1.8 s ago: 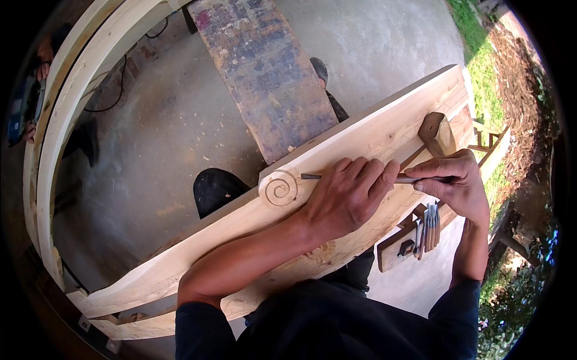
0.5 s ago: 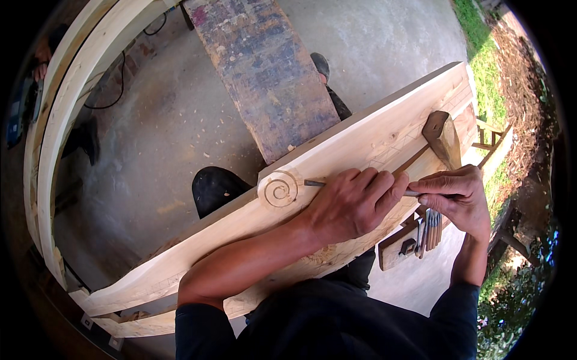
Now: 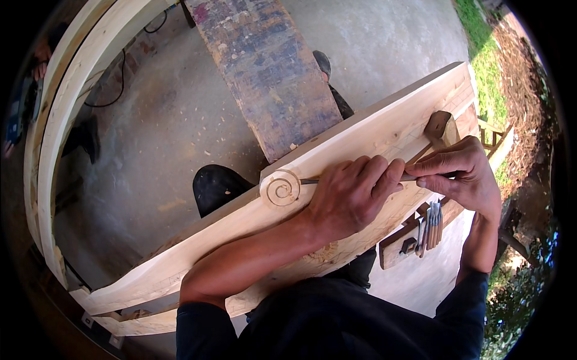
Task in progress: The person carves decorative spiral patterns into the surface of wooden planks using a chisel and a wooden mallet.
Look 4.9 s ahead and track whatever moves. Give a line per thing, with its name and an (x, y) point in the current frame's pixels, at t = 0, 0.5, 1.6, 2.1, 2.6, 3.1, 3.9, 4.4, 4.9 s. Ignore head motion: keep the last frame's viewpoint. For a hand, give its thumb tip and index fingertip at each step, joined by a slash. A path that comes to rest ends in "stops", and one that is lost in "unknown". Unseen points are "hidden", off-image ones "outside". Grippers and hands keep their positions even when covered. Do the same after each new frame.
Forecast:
long chisel with slim reddish-brown handle: (380, 178) (385, 179) (387, 195) (386, 187) (381, 191) (386, 202) (384, 195) (388, 204) (387, 201)
left hand: (393, 186)/(398, 163) (395, 183)/(397, 162) (394, 199)/(403, 181) (406, 193)/(398, 178) (395, 196)/(386, 187) (399, 210)/(404, 189) (402, 208)/(398, 185) (404, 213)/(406, 188) (403, 210)/(407, 186)
right hand: (419, 186)/(413, 169) (415, 182)/(411, 171) (420, 207)/(416, 193) (421, 195)/(419, 183) (411, 199)/(409, 188) (419, 215)/(415, 202) (418, 205)/(414, 193) (420, 216)/(417, 201) (422, 215)/(418, 200)

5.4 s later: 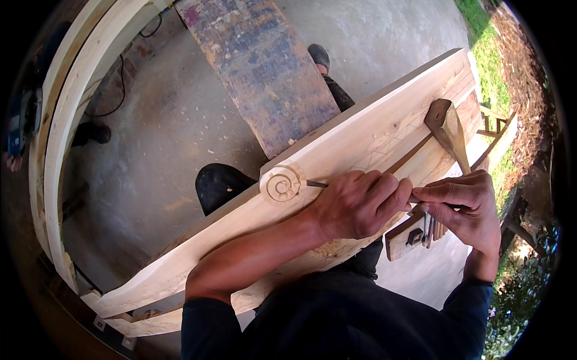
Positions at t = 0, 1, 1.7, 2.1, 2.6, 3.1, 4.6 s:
long chisel with slim reddish-brown handle: (386, 194) (380, 191) (386, 177) (378, 162) (383, 189) (379, 191) (370, 268)
left hand: (405, 206)/(406, 178) (404, 199)/(398, 175) (398, 182)/(405, 155) (392, 167)/(396, 140) (398, 192)/(409, 167) (401, 195)/(402, 167) (356, 263)/(356, 244)
right hand: (424, 205)/(418, 192) (413, 200)/(410, 187) (422, 185)/(418, 171) (413, 166)/(410, 154) (420, 198)/(416, 184) (412, 201)/(410, 188) (384, 277)/(382, 265)

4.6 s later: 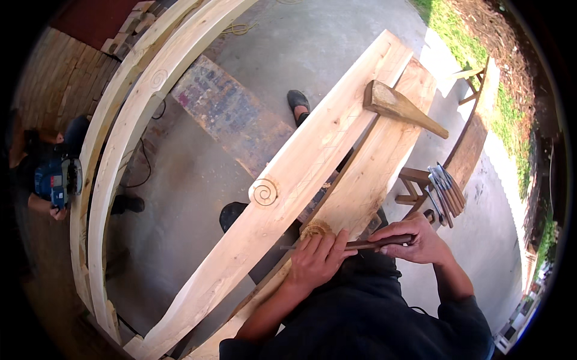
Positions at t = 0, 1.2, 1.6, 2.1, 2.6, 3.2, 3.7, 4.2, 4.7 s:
long chisel with slim reddish-brown handle: (361, 245) (309, 248) (311, 248) (312, 243) (295, 252) (301, 243) (296, 240) (296, 241) (298, 245)
chisel with thick rounded wooden handle: (435, 206) (433, 196) (435, 202) (359, 193) (314, 141) (293, 152) (288, 153) (283, 155) (250, 165)
left hand: (350, 246)/(340, 227) (309, 254)/(306, 242) (322, 252)/(309, 242) (307, 251)/(304, 239) (308, 255)/(297, 245) (310, 246)/(298, 232) (309, 241)/(296, 228) (308, 241)/(296, 231) (307, 247)/(297, 233)
right hand: (376, 249)/(368, 237) (434, 196)/(434, 196) (438, 201)/(440, 178) (353, 201)/(340, 191) (301, 130)/(281, 146) (368, 119)/(301, 159) (360, 125)/(294, 164) (351, 125)/(291, 167) (273, 151)/(269, 181)

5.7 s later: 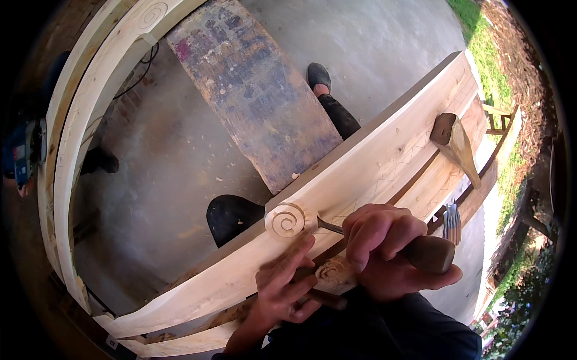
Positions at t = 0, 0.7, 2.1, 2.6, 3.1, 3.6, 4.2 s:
long chisel with slim reddish-brown handle: (311, 292) (315, 286) (306, 301) (287, 268) (280, 256) stops
chisel with thick rounded wooden handle: (383, 241) (376, 231) (416, 239) (434, 257) (433, 216) (430, 216) (427, 218)
left hand: (321, 289)/(312, 280) (323, 285)/(312, 276) (321, 295)/(306, 286) (302, 269)/(294, 260) (294, 257)/(288, 249) (294, 255)/(287, 247) (292, 251)/(288, 246)
right hand: (471, 283)/(389, 257) (465, 263)/(373, 250) (489, 233)/(437, 248) (434, 258)/(430, 265) (429, 223)/(438, 223) (433, 225)/(431, 225) (436, 231)/(434, 230)

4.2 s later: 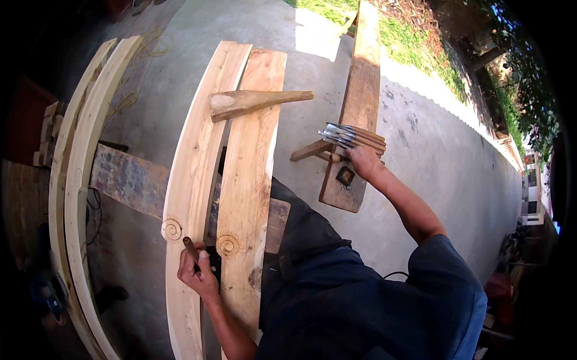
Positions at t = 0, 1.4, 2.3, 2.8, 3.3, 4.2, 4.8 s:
long chisel with slim reddish-brown handle: (196, 257) (379, 176) (316, 129) (243, 205) (227, 191) (244, 198) (239, 200)
left hand: (202, 251)/(203, 251) (253, 253)/(246, 244) (269, 249)/(260, 239) (244, 211)/(233, 189) (229, 202)/(217, 176) (246, 203)/(235, 185) (240, 205)/(232, 185)
right hand: (352, 156)/(350, 157) (391, 180)/(389, 173) (366, 164)/(357, 145) (280, 198)/(263, 190) (256, 171)/(243, 167) (272, 191)/(257, 184) (266, 189)/(251, 185)

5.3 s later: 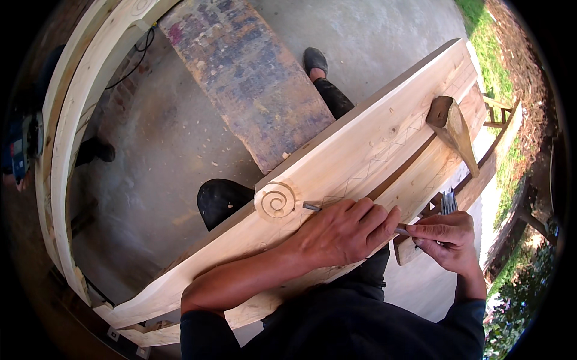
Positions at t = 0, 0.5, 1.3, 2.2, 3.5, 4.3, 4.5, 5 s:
left hand: (377, 229)/(397, 207) (391, 235)/(390, 214) (387, 233)/(375, 221) (387, 244)/(380, 228) (391, 242)/(370, 230) (389, 249)/(389, 229) (389, 246)/(387, 229) (389, 252)/(392, 228)
right hand: (415, 238)/(408, 227) (417, 238)/(411, 226) (433, 259)/(424, 212) (407, 253)/(401, 240) (409, 241)/(397, 229) (410, 253)/(400, 243) (411, 252)/(401, 240) (415, 257)/(403, 240)

